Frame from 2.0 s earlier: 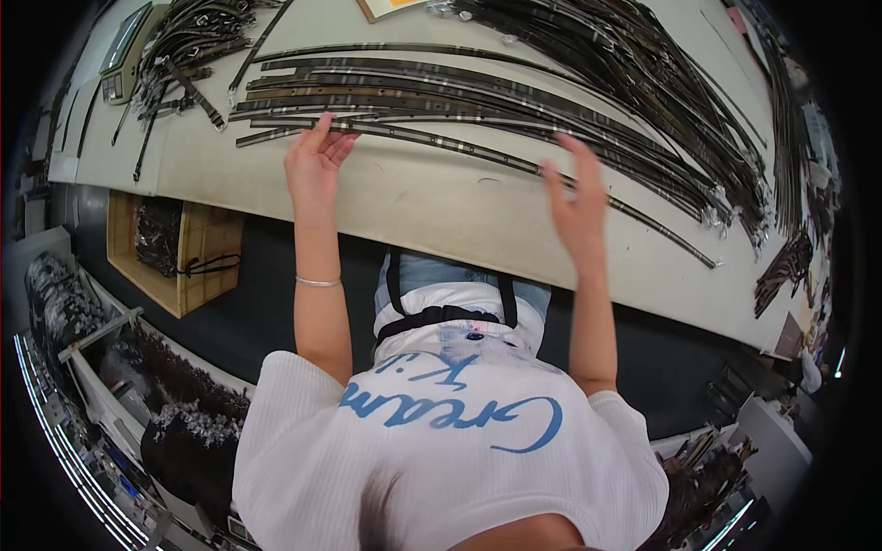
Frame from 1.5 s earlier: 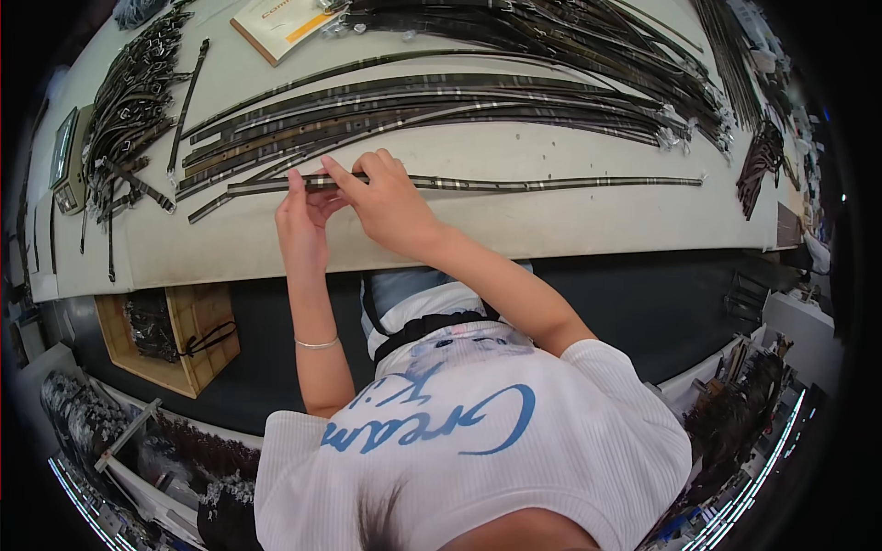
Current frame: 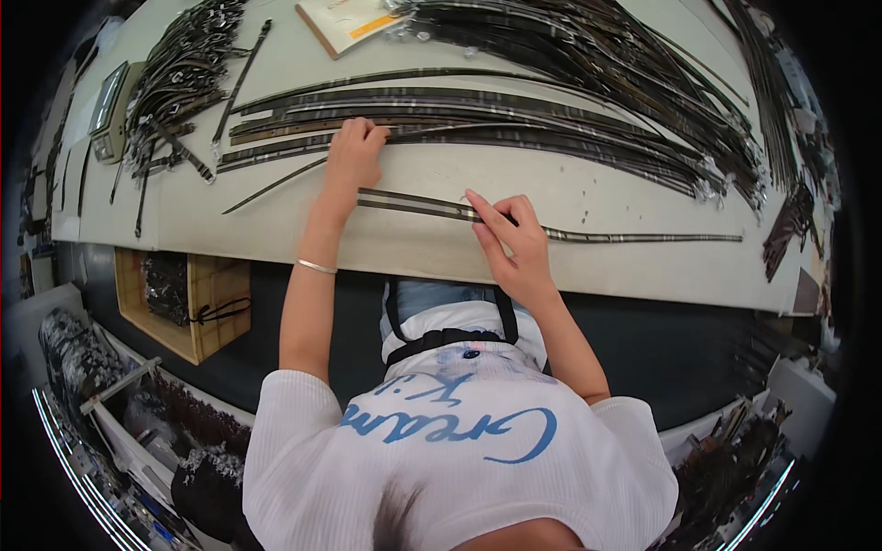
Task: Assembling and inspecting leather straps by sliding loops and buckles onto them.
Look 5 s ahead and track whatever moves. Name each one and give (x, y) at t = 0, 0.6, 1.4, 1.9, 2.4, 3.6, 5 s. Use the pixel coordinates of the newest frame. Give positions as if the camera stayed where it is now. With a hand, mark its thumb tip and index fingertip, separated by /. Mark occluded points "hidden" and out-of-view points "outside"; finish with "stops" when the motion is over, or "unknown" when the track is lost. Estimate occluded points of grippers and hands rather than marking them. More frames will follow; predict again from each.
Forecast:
long plaid leather strap: (554, 234) (560, 238) (557, 220) (561, 222) (573, 230) (589, 241) (609, 233)
short strap with buckle and clasp: (183, 150) (182, 143) (193, 142) (215, 162) (316, 182) (284, 214) (404, 219)
long plaid leather strap: (462, 127) (432, 134) (432, 134) hidden hidden hidden hidden
left hand: (381, 143)/(384, 131) (231, 161)/(224, 166) (228, 161)/(226, 170) (272, 173)/(272, 162) (329, 173)/(317, 193) (338, 177)/(347, 179) (441, 209)/(452, 201)
right hand: (479, 229)/(471, 196) (487, 220)/(477, 194) (478, 202)/(476, 178) (482, 195)/(478, 174) (491, 198)/(492, 176) (507, 198)/(507, 175) (519, 206)/(520, 178)

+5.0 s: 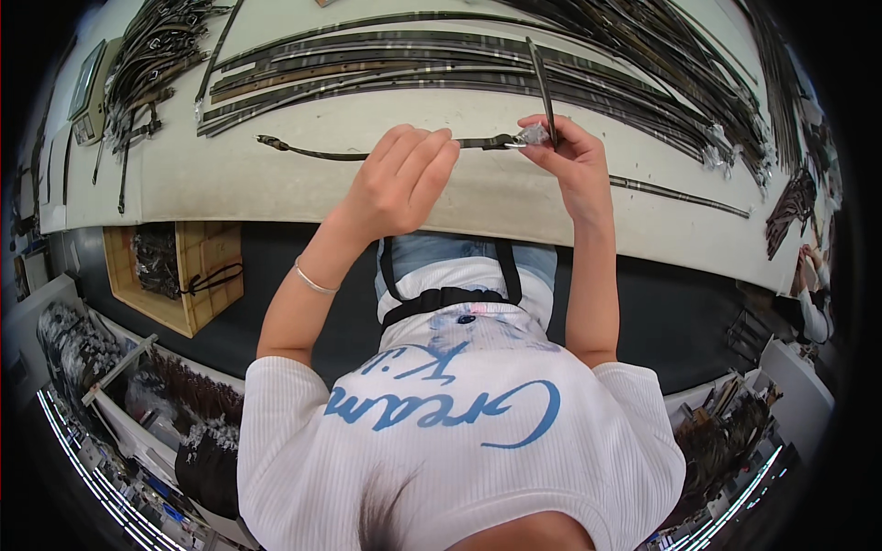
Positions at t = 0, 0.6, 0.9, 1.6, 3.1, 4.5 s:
long plaid leather strap: (620, 182) (615, 181) (615, 179) (601, 172) (602, 169) (631, 181)
short strap with buckle and clasp: (393, 152) (385, 150) (386, 141) (416, 111) (440, 128) (378, 144)
left hand: (435, 152)/(448, 141) (427, 141)/(433, 134) (436, 116)/(429, 112) (349, 81)/(342, 65) outside (475, 159)/(474, 126)
right hand: (521, 150)/(522, 120) (525, 143)/(519, 132) (525, 132)/(519, 121) (502, 181)/(495, 177) (489, 162)/(487, 173) (560, 145)/(536, 124)

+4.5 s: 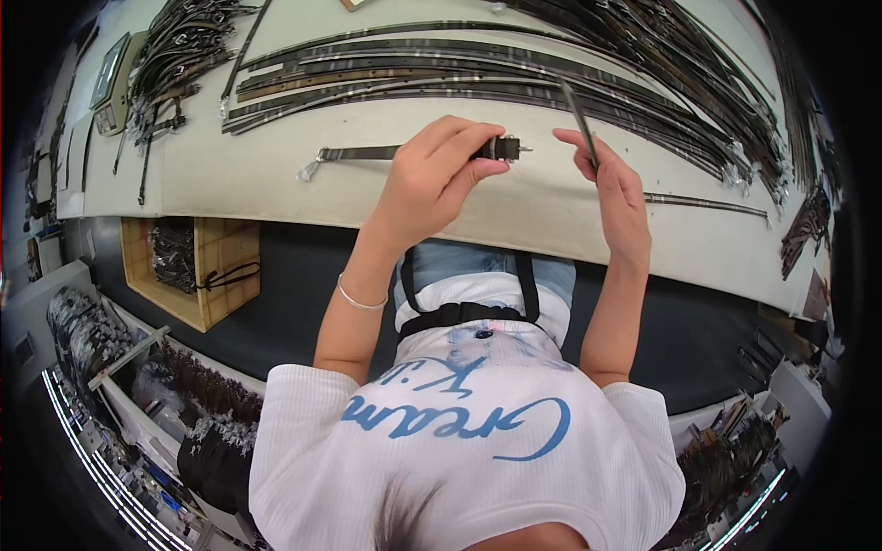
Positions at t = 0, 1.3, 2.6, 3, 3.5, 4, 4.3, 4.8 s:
long plaid leather strap: (653, 198) (649, 197) (637, 201) (592, 185) (601, 183) (591, 176) (592, 175) (597, 155)
short strap with buckle and clasp: (407, 152) (397, 172) (427, 187) (445, 192) (453, 180) stops
left hand: (502, 171)/(502, 139) (482, 170)/(473, 101) (549, 177)/(550, 147) (556, 184)/(559, 163) (562, 187)/(565, 168) (558, 185)/(562, 165) (556, 181)/(560, 162) (557, 174)/(567, 154)
right hand: (585, 160)/(562, 138) (565, 172)/(550, 148) (566, 153)/(565, 134) (669, 165)/(645, 150) (618, 167)/(602, 161) (617, 174)/(603, 164) (622, 176)/(612, 176) (601, 182)/(598, 168)

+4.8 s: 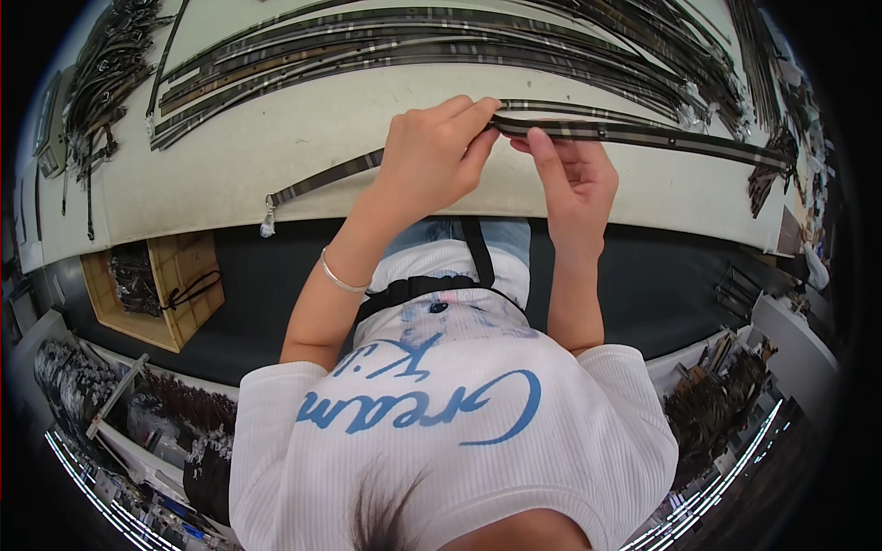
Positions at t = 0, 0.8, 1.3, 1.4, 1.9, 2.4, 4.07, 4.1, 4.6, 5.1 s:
long plaid leather strap: (531, 106) (594, 129) (561, 131) (563, 132) (541, 121) (526, 114) (526, 102) (526, 102) (502, 103) (501, 97)
short strap with buckle and clasp: (372, 160) (360, 159) (415, 115) (418, 113) (381, 114) (368, 127) (371, 133) (371, 133) (365, 134) (361, 138)
left hand: (490, 132)/(498, 109) (493, 132)/(480, 99) (433, 132)/(424, 109) (399, 134)/(393, 113) (506, 130)/(500, 94) (497, 130)/(500, 105) (490, 132)/(490, 106) (490, 131)/(490, 106) (471, 129)/(481, 89) (466, 126)/(454, 101)
right hand: (538, 134)/(533, 120) (493, 116)/(491, 130) (549, 94)/(537, 109) (558, 92)/(546, 107) (534, 102)/(522, 113) (518, 108)/(502, 111) (544, 113)/(544, 110) (542, 113)/(542, 110) (488, 130)/(493, 83) (490, 112)/(491, 99)

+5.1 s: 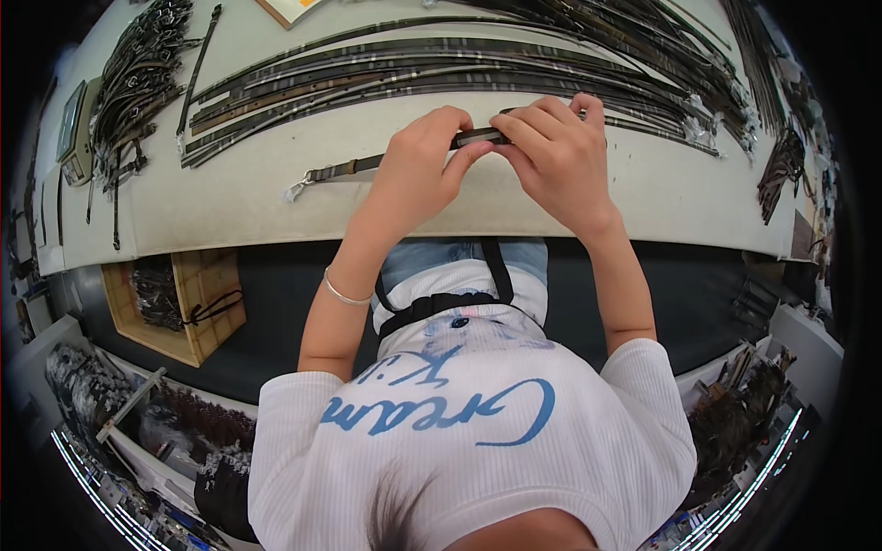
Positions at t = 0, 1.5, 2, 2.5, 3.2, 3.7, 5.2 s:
long plaid leather strap: (513, 121) (564, 123) (582, 150) (574, 154) (597, 168) (565, 168) (549, 174)
short strap with buckle and clasp: (386, 161) (405, 149) (396, 162) (417, 166) (438, 164) (443, 170) (442, 172)
left hand: (482, 150)/(470, 126) (364, 161)/(362, 166) (366, 189)/(360, 169) (413, 175)/(412, 162) (440, 179)/(435, 155) (446, 186)/(437, 163) (456, 188)/(450, 165)
right hand: (503, 136)/(503, 123) (468, 154)/(453, 113) (482, 136)/(470, 115) (478, 155)/(464, 135) (518, 125)/(499, 102) (542, 148)/(535, 124) (506, 164)/(490, 147)

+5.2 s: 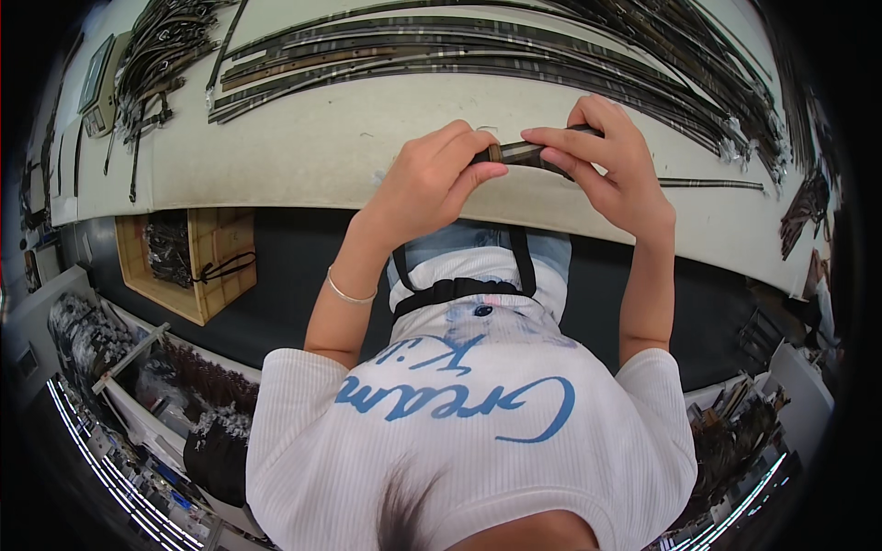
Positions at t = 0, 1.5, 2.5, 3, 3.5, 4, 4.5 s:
long plaid leather strap: (593, 172) (587, 208) (580, 215) (582, 242) (547, 264) (541, 250) (530, 245)
left hand: (497, 172)/(493, 148) (487, 172)/(499, 149) (490, 172)/(501, 146) (496, 179)/(508, 148) (503, 178)/(514, 153) (493, 173)/(499, 155) (492, 179)/(484, 152)
right hand: (551, 155)/(538, 135) (519, 166)/(519, 157) (527, 165)/(532, 164) (532, 163)/(532, 161) (524, 161)/(523, 171) (506, 161)/(509, 163) (493, 165)/(498, 176)

